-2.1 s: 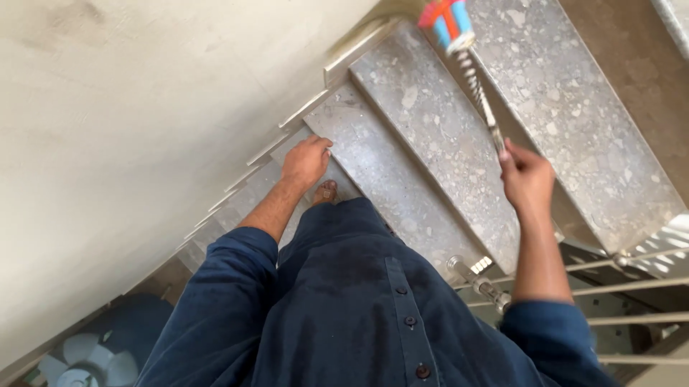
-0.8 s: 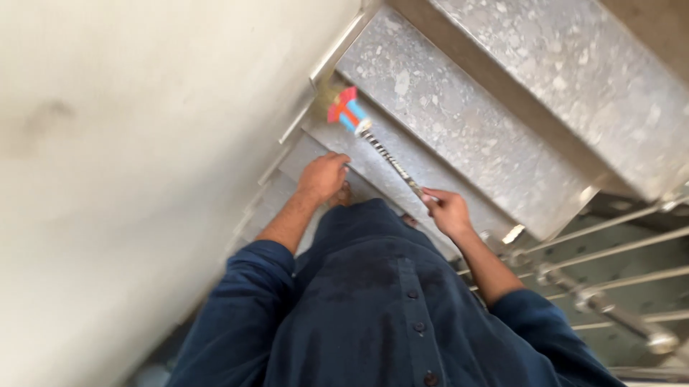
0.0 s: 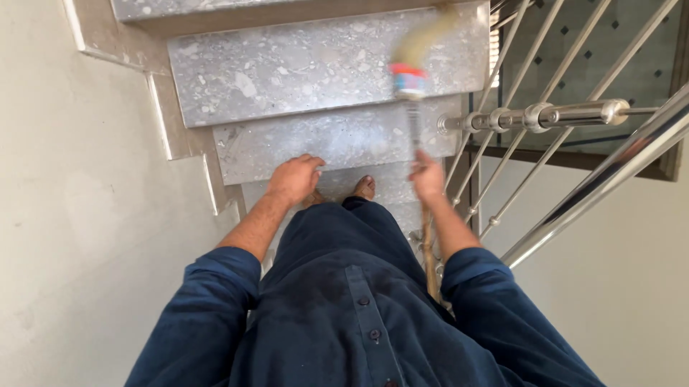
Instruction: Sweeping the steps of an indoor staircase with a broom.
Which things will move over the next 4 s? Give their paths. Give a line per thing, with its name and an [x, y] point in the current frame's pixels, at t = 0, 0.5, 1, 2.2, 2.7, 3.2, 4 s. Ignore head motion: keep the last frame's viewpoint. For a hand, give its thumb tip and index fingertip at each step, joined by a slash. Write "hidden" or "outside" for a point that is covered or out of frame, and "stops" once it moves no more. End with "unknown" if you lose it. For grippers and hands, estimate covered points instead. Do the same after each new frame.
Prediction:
grass broom with red and blue collar and wooden handle: [416, 145] [464, 150] [450, 146] [450, 142] [283, 177] [261, 193] [404, 219]
left hand: [316, 174]/[321, 166] [345, 166]/[350, 159] [372, 166]/[376, 159] [294, 169]/[301, 163] [269, 177]/[277, 170] [253, 176]/[266, 160] [391, 226]/[404, 215]
right hand: [416, 167]/[419, 151] [461, 184]/[464, 165] [452, 183]/[459, 164] [426, 171]/[444, 155] [309, 216]/[306, 191] [289, 211]/[281, 192] [413, 260]/[418, 239]

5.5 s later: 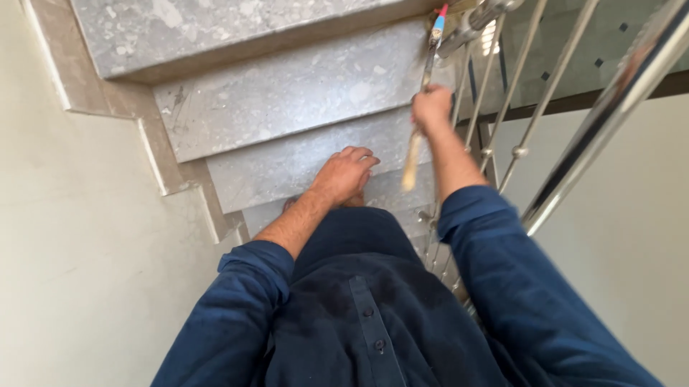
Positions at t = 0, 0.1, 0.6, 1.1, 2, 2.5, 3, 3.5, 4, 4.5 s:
grass broom with red and blue collar and wooden handle: [427, 73] [424, 79] [438, 113] [380, 174] [417, 169] [452, 162] [442, 157] [312, 191] [336, 141] [248, 189]
left hand: [367, 178]/[377, 166] [356, 180]/[365, 167] [301, 180]/[311, 170] [298, 193]/[308, 186] [331, 193]/[340, 187] [347, 194]/[356, 188] [352, 194]/[362, 186] [331, 193]/[346, 183] [283, 194]/[296, 184] [233, 190]/[247, 177]
right hand: [420, 100]/[431, 88] [418, 103]/[424, 94] [428, 154]/[442, 134] [377, 233]/[384, 208] [412, 205]/[421, 184] [434, 206]/[448, 184] [432, 212]/[444, 189] [339, 239]/[337, 214] [347, 190]/[351, 170] [288, 237]/[276, 208]

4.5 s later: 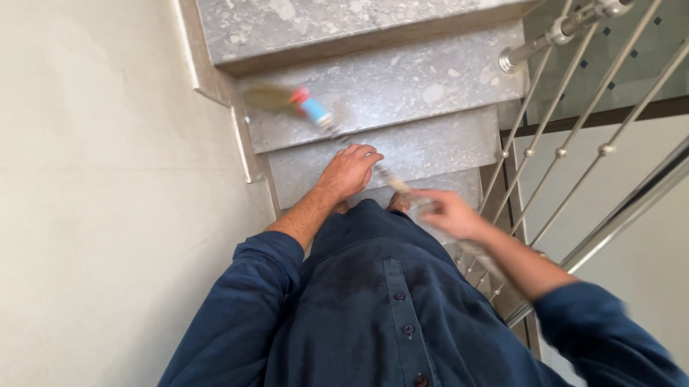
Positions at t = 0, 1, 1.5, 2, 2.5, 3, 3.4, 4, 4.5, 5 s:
grass broom with red and blue collar and wooden handle: [381, 170] [366, 127] [408, 134] [381, 175] [378, 118] [422, 105] [348, 164] [366, 121] [409, 157] [382, 193]
left hand: [366, 170]/[380, 158] [380, 167]/[388, 153] [414, 186]/[418, 171] [419, 204]/[422, 190] [398, 209]/[400, 193] [393, 210]/[394, 196] [401, 206]/[404, 192] [392, 208]/[394, 193] [386, 218]/[385, 204] [392, 212]/[392, 198]
right hand: [422, 215]/[408, 188] [413, 149]/[395, 133] [477, 146]/[450, 131] [432, 167]/[407, 161] [422, 138]/[406, 122] [477, 138]/[459, 120] [388, 172]/[374, 162] [407, 142]/[394, 125] [472, 172]/[446, 160] [435, 194]/[413, 184]

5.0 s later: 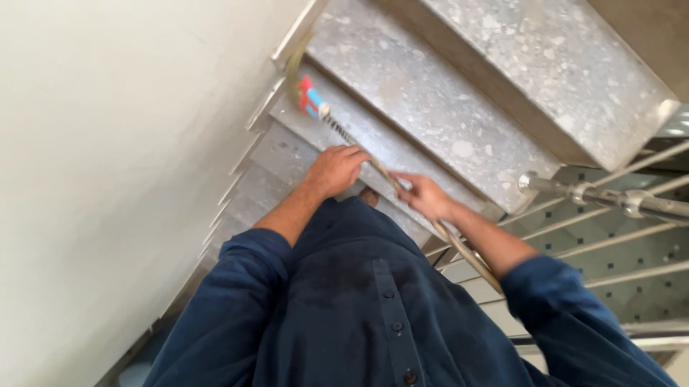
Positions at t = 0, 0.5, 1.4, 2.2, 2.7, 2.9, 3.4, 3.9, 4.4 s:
grass broom with red and blue collar and wooden handle: [364, 154] [381, 98] [365, 176] [405, 191] [460, 220] [456, 204] [424, 140] [372, 165] [344, 118]
left hand: [358, 170]/[369, 160] [352, 168]/[363, 159] [369, 158]/[382, 155] [412, 177]/[424, 179] [445, 199]/[456, 201] [455, 203]/[465, 203] [411, 205]/[423, 200] [352, 175]/[363, 166] [355, 157]/[367, 149]
right hand: [400, 193]/[391, 171] [387, 139]/[392, 120] [389, 234]/[390, 212] [407, 244]/[414, 225] [447, 267]/[456, 249] [449, 257]/[458, 237] [428, 184]/[432, 168] [403, 210]/[397, 186] [374, 163]/[369, 144]

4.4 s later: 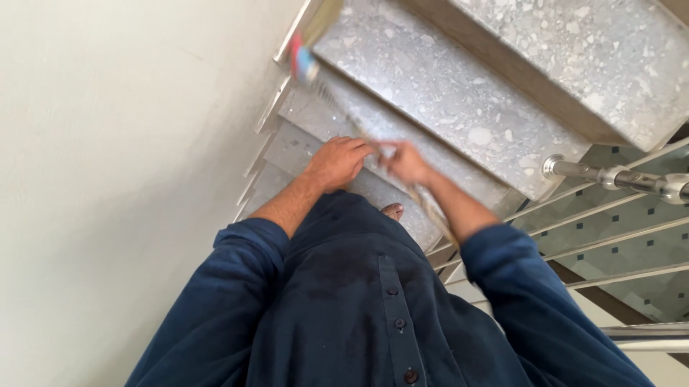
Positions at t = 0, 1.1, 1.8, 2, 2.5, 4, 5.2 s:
grass broom with red and blue collar and wooden handle: [349, 118] [371, 151] [368, 134] [437, 88] [373, 159] [423, 107] [416, 122]
left hand: [361, 160]/[373, 151] [329, 154]/[339, 146] [330, 153]/[341, 144] [342, 147]/[357, 135] [338, 131]/[348, 115] [367, 162]/[381, 154] [386, 219]/[398, 205]
right hand: [383, 163]/[376, 143] [404, 198]/[399, 179] [406, 188]/[402, 165] [450, 164]/[456, 136] [420, 220]/[407, 192] [465, 176]/[456, 147] [455, 163]/[443, 141]

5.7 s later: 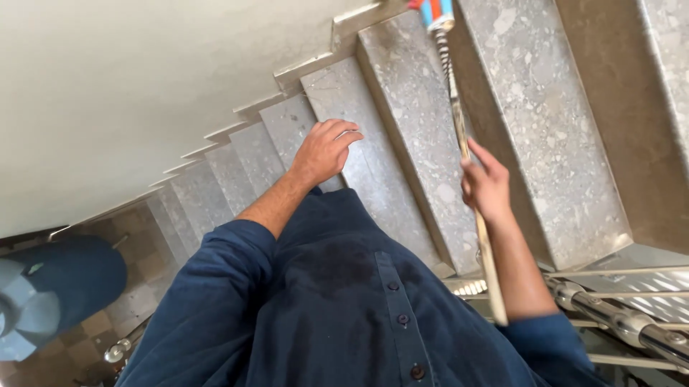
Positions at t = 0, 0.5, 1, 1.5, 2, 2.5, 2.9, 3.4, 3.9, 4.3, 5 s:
grass broom with red and blue collar and wooden handle: [454, 97] [431, 109] [399, 132] [406, 98] [457, 129] [376, 132] [317, 125] [365, 99] [357, 102] [302, 115] [307, 114]
left hand: [343, 148]/[360, 138] [344, 145]/[361, 136] [346, 141]/[364, 131] [321, 131]/[339, 121] [352, 111]/[371, 103] [327, 121]/[344, 109] [310, 116]/[324, 102] [296, 99]/[310, 85] [300, 94]/[315, 78] [299, 93]/[314, 78] [306, 93]/[322, 81]
right hand: [460, 163]/[462, 141] [440, 171]/[440, 147] [414, 195]/[416, 170] [403, 129]/[410, 122] [446, 169]/[452, 156] [389, 183]/[388, 163] [339, 145]/[334, 134] [381, 145]/[379, 133] [383, 145]/[376, 132] [340, 146]/[332, 133] [342, 154]/[335, 138]

